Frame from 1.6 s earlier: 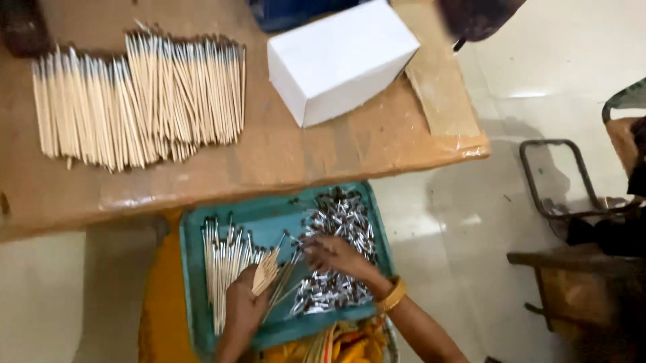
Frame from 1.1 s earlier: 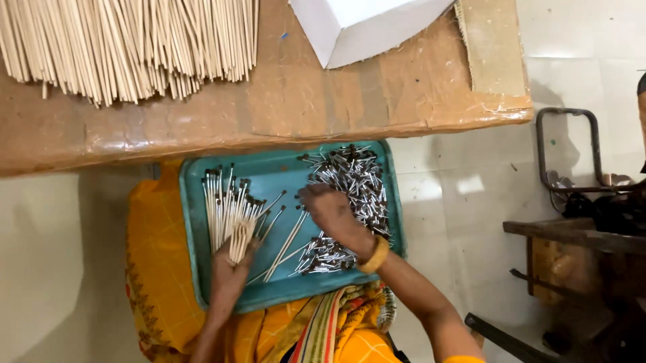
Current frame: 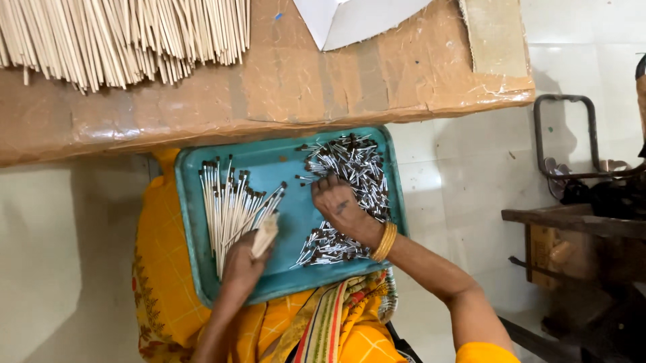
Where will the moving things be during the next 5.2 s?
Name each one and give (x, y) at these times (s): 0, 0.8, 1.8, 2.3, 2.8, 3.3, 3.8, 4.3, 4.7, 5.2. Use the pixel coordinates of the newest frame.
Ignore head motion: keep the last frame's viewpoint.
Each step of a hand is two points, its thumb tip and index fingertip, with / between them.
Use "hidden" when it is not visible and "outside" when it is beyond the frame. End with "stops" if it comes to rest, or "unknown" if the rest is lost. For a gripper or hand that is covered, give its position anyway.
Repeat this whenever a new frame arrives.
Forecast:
bundle of wooden brush handles: (264, 237) (262, 238) (256, 231) (252, 233) (268, 234) (273, 232) (268, 233) (278, 242) (247, 240) (261, 241)
thin wooden paintbrush: hidden (300, 218) (291, 234) (291, 234) hidden hidden hidden hidden hidden hidden
thin wooden paintbrush: hidden hidden hidden hidden (293, 218) (309, 214) (307, 216) (294, 212) (288, 230) hidden
left hand: (269, 251)/(271, 240) (286, 236)/(288, 227) (268, 239)/(262, 223) (266, 241)/(268, 235) (286, 237)/(286, 223) (293, 233)/(297, 223) (291, 234)/(294, 225) (274, 246)/(277, 225) (264, 244)/(268, 237) (288, 244)/(283, 231)
right hand: (327, 198)/(323, 189) (319, 192)/(318, 194) (327, 206)/(323, 190) (323, 207)/(319, 194) (322, 197)/(324, 196) (329, 191)/(328, 196) (324, 190)/(323, 195) (306, 200)/(306, 197) (308, 198)/(308, 192) (316, 198)/(315, 200)

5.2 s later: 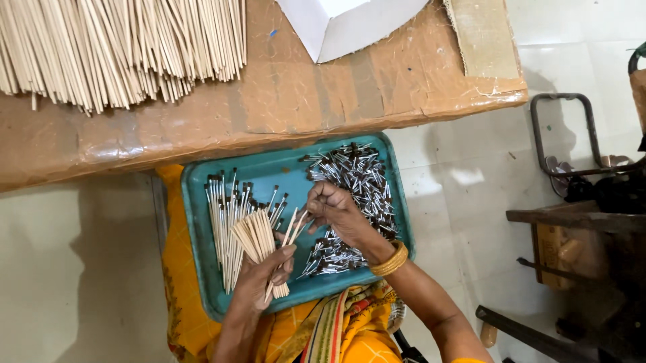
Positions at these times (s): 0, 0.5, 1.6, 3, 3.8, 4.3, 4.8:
bundle of wooden brush handles: (260, 247) (273, 250) (267, 241) (279, 243) (263, 238) (241, 234) (265, 237)
left hand: (287, 248)/(282, 237) (274, 257)/(273, 245) (288, 240)/(294, 229) (269, 262)/(270, 241) (270, 252)/(272, 243) (254, 242)/(253, 233) (284, 239)/(294, 231)
right hand: (312, 202)/(311, 204) (314, 195)/(306, 191) (319, 193)/(316, 198) (326, 183)/(314, 173) (322, 180)/(311, 167) (319, 180)/(308, 169) (314, 195)/(316, 197)

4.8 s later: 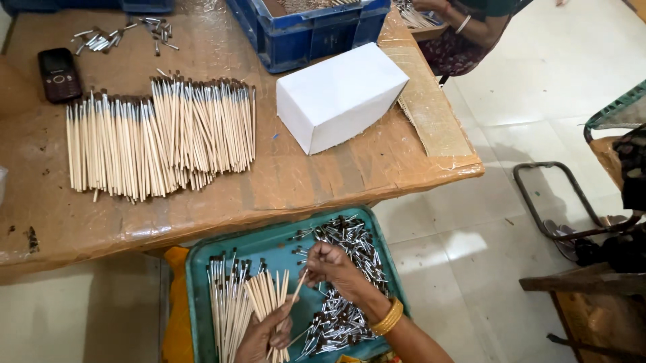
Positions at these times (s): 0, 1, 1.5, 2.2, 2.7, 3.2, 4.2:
bundle of wooden brush handles: (268, 308) (282, 326) (253, 329) (258, 314) (261, 314) (247, 327) (280, 319)
thin wooden paintbrush: (299, 287) (298, 300) (281, 306) hidden hidden hidden hidden
thin wooden paintbrush: hidden hidden hidden (276, 302) (293, 287) (276, 307) hidden
left hand: (286, 308)/(295, 300) (287, 323)/(288, 309) (266, 335)/(267, 329) (275, 320)/(274, 319) (283, 309)/(282, 304) (263, 330)/(261, 324) (280, 320)/(281, 305)
right hand: (310, 261)/(312, 263) (307, 282)/(312, 284) (303, 259)/(299, 253) (307, 243)/(305, 241) (305, 258)/(307, 262) (291, 265)/(290, 258) (295, 272)/(299, 277)

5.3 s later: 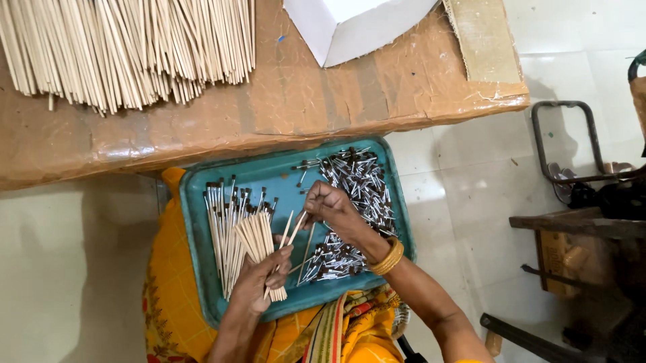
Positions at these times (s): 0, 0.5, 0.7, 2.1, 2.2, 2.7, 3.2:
bundle of wooden brush handles: (260, 250) (263, 248) (251, 247) (284, 250) (288, 256) (243, 255) (258, 250)
thin wooden paintbrush: (297, 228) (285, 228) (273, 231) hidden hidden hidden hidden
left hand: (286, 251)/(283, 241) (261, 262)/(259, 247) (257, 259)/(251, 236) (287, 251)/(288, 237) (280, 261)/(283, 239) (262, 255)/(264, 254) (278, 248)/(284, 238)
right hand: (308, 202)/(309, 206) (310, 199)/(307, 190) (311, 192)/(305, 184) (306, 205)/(309, 211) (302, 211)/(304, 216) (295, 195)/(296, 192) (308, 199)/(309, 203)

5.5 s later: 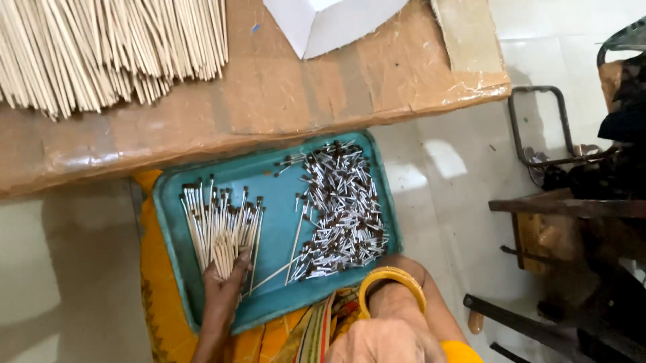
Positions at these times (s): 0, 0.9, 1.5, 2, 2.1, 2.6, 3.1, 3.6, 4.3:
bundle of wooden brush handles: (224, 257) (236, 241) (257, 236) (87, 260) (163, 244) (245, 245) (251, 251) (279, 261) (240, 259)
thin wooden paintbrush: hidden hidden hidden hidden hidden (268, 218) (287, 227) (289, 232) hidden
left hand: (245, 257)/(249, 255) (260, 239)/(264, 230) (276, 247)/(277, 244) (135, 245)/(137, 244) (190, 245)/(196, 236) (265, 241)/(269, 234) (274, 246)/(272, 237) (278, 259)/(278, 244) (263, 252)/(261, 236)
right hand: outside/(409, 349) (290, 258)/(280, 254) (296, 264)/(287, 263) (307, 203)/(291, 191) (300, 192)/(287, 178) (293, 196)/(290, 191) (308, 196)/(306, 197) (296, 213)/(300, 216) (292, 192)/(294, 192)

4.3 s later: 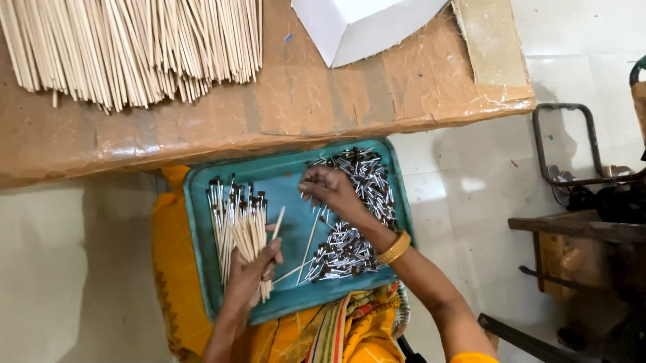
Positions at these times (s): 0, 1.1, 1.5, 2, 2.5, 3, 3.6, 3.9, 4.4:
bundle of wooden brush handles: (252, 250) (284, 254) (248, 247) (253, 243) (258, 245) (266, 240) (249, 242) (261, 245) (263, 243)
thin wooden paintbrush: (278, 225) (298, 225) (278, 223) hidden hidden hidden hidden hidden hidden
thin wooden paintbrush: hidden hidden hidden (275, 223) (287, 221) (294, 221) (276, 238) hidden hidden
left hand: (275, 244)/(272, 228) (274, 262)/(280, 237) (260, 252)/(264, 246) (271, 239)/(271, 242) (274, 239)/(280, 229) (284, 246)/(286, 235) (264, 245)/(262, 238) (283, 236)/(284, 224) (280, 236)/(286, 225)
right hand: (304, 186)/(306, 186) (309, 205)/(310, 205) (318, 173)/(314, 169) (313, 182)/(308, 173) (305, 192)/(307, 194) (302, 202)/(306, 206) (314, 174)/(309, 164) (312, 185)/(311, 177) (316, 190)/(316, 186)

